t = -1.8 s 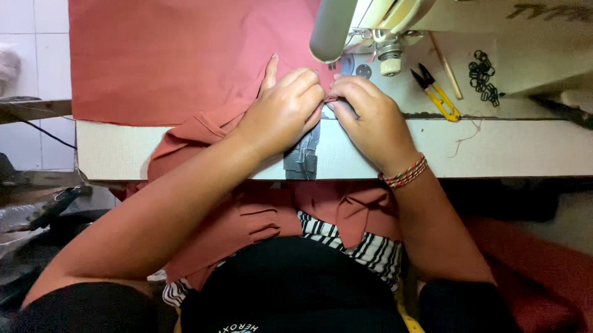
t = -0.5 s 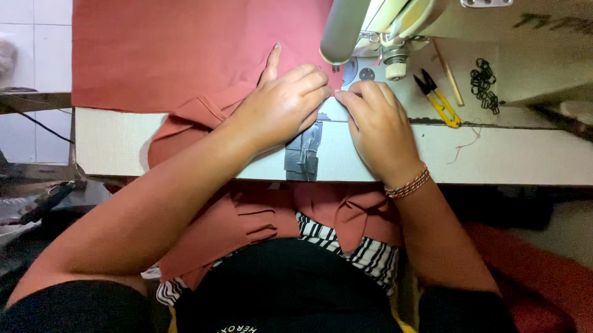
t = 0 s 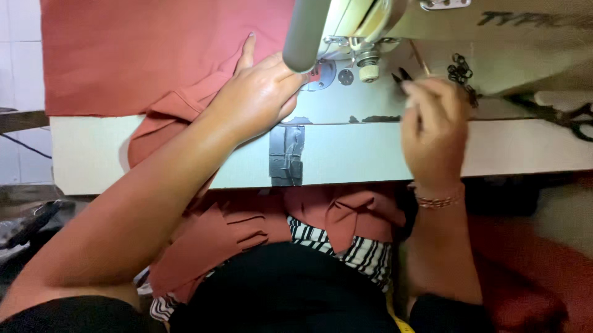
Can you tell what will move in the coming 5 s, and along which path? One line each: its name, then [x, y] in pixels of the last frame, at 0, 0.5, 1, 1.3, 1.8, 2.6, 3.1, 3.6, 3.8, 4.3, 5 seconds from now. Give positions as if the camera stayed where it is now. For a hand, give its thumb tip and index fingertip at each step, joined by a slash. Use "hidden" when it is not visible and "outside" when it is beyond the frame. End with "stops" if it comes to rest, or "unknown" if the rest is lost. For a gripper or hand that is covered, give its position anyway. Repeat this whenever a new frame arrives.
coral red fabric garment piece: [171, 63] [180, 51] [170, 44] [157, 54] [163, 53] [144, 61] [129, 65] [135, 107] [166, 112] [173, 116] [169, 98]
yellow thread snips: [408, 85] [408, 85] [408, 85] [408, 85] [412, 94] [300, 103] [309, 98] [341, 91] [323, 83] [319, 96] [399, 144]
left hand: [284, 91]/[300, 83] [300, 75]/[312, 68] [301, 77]/[312, 65] [297, 74]/[304, 65] [304, 29]/[298, 21] [263, 36]/[257, 39] [241, 71]/[239, 70] [193, 171]/[197, 158] [176, 119]/[148, 73] [153, 114]/[156, 64] [255, 117]/[258, 98]
right hand: [419, 98]/[407, 84] [538, 122]/[583, 78] [536, 126]/[574, 83] [520, 129]/[567, 82] [409, 108]/[412, 91] [296, 88]/[277, 99] [306, 77]/[287, 93] [315, 98]/[309, 91] [306, 86]/[299, 73] [304, 105]/[315, 108] [375, 153]/[378, 157]

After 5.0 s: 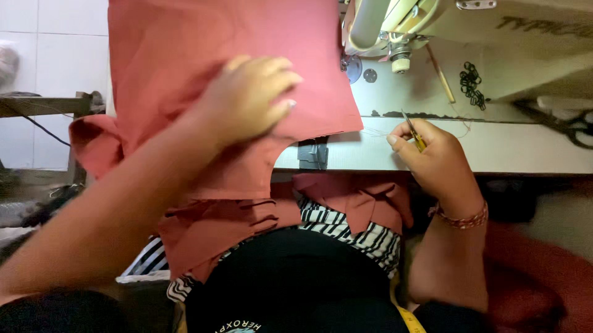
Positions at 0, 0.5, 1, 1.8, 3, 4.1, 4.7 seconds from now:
coral red fabric garment piece: [218, 79] [224, 83] [222, 81] [229, 117] [232, 101] [234, 107] [234, 106]
yellow thread snips: [416, 137] [440, 138] [355, 115] [368, 169] hidden hidden hidden
left hand: [292, 102]/[295, 85] [357, 106]/[357, 106] [350, 97]/[354, 99] [284, 214]/[283, 219] [311, 144]/[300, 158] [313, 158]/[304, 165] [306, 166]/[299, 173]
right hand: [397, 141]/[399, 145] [422, 131]/[422, 132] [363, 117]/[359, 123] [357, 172]/[351, 165] [311, 144]/[303, 154] [314, 149]/[310, 164] [318, 149]/[313, 172]

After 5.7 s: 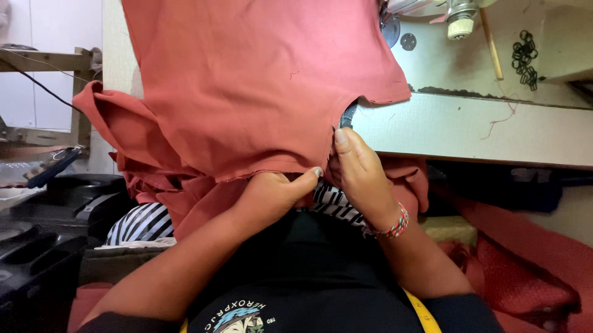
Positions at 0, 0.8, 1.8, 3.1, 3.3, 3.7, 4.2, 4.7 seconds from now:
coral red fabric garment piece: [250, 81] [253, 83] [255, 87] [247, 93] [246, 94] [246, 96] [244, 97] [261, 88]
yellow thread snips: hidden [340, 139] [361, 154] [380, 166] [377, 162] [378, 166] [359, 157] [406, 158]
left hand: [322, 172]/[309, 181] [312, 186]/[302, 195] [298, 206]/[292, 209] [269, 221]/[265, 225] [268, 222]/[264, 227] [265, 225]/[264, 224] [266, 224]/[262, 227] [224, 178]/[248, 170]
right hand: [337, 132]/[330, 159] [344, 131]/[331, 153] [364, 132]/[349, 152] [383, 140]/[363, 159] [381, 140]/[365, 159] [381, 145]/[363, 164] [364, 149]/[353, 171] [378, 157]/[382, 151]

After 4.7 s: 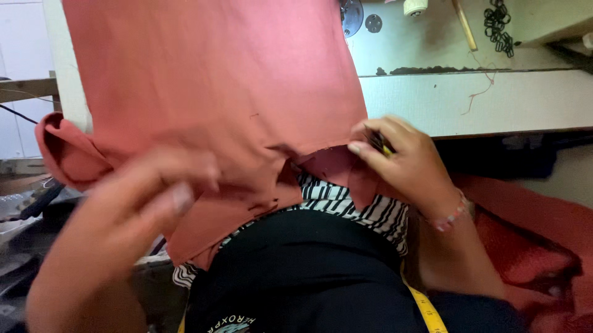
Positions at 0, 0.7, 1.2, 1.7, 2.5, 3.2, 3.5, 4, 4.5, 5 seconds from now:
coral red fabric garment piece: [213, 93] [204, 63] [175, 53] [166, 52] [170, 57] [172, 60] [171, 62] [170, 64] [170, 67] [170, 68]
yellow thread snips: [381, 144] [272, 164] [360, 71] [329, 98] hidden hidden hidden hidden hidden [317, 90]
left hand: [188, 190]/[213, 178] [128, 29]/outside [347, 131]/[353, 125] [323, 63]/[310, 56] [331, 85]/[319, 79] [326, 108]/[317, 102] [324, 115]/[315, 111] [320, 126]/[306, 110] [321, 137]/[307, 124] [320, 149]/[308, 136]
right hand: [353, 147]/[356, 139] [278, 175]/[257, 157] [332, 70]/[342, 68] [340, 76]/[322, 97] [325, 85]/[325, 107] [322, 76]/[320, 105] [321, 82]/[320, 111] [318, 79]/[309, 106] [319, 80]/[313, 110] [323, 76]/[311, 108]

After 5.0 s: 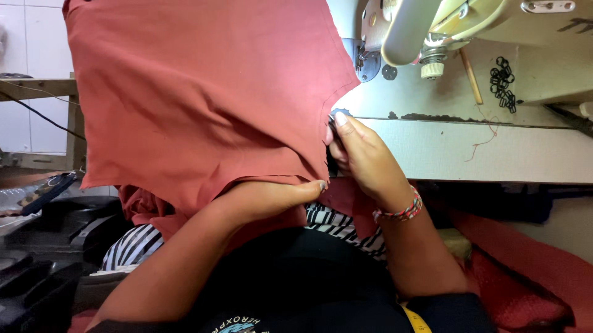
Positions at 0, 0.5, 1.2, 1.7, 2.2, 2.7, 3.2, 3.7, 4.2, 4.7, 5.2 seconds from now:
coral red fabric garment piece: [202, 97] [200, 99] [207, 96] [206, 98] [206, 100] [205, 100] [205, 102] [214, 115] [228, 98] [213, 111] [215, 147]
yellow thread snips: [334, 127] [331, 125] [337, 124] [348, 125] [358, 125] [367, 131] [365, 130] [434, 94] [434, 94] [454, 102] [454, 102]
left hand: [333, 184]/[320, 166] [330, 196]/[316, 190] [319, 206]/[308, 217] [317, 216]/[308, 221] [313, 225]/[306, 223] [309, 235]/[307, 227] [309, 242]/[310, 230] [249, 81]/[267, 66] [216, 9]/[213, 2] [238, 34]/[227, 37] [263, 73]/[277, 82]
right hand: [340, 115]/[326, 142] [335, 115]/[324, 141] [341, 112]/[330, 136] [347, 111]/[339, 135] [358, 107]/[347, 132] [368, 109]/[354, 132] [362, 112]/[355, 138] [425, 92]/[441, 74] [422, 90]/[438, 76] [268, 75]/[263, 94] [311, 147]/[293, 131]

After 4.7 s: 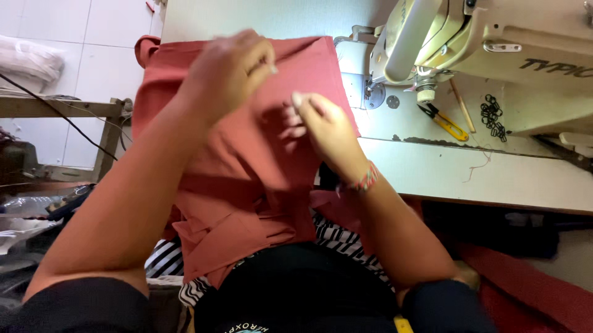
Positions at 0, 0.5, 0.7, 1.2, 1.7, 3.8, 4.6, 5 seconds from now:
coral red fabric garment piece: [246, 125] [249, 147] [267, 150] [317, 167] [312, 179] [318, 186] [300, 186] [304, 185]
left hand: [272, 67]/[263, 69] [291, 94]/[301, 101] [278, 68]/[303, 61] [304, 111]/[306, 43] [193, 68]/[213, 64] [186, 132]/[191, 121] [160, 124]/[190, 117] [189, 129]/[180, 124]
right hand: [294, 97]/[287, 113] [328, 149]/[314, 136] [331, 176]/[357, 161] [427, 177]/[412, 144] [428, 232]/[392, 181] [475, 207]/[454, 175] [420, 194]/[439, 170] [440, 205]/[434, 205]

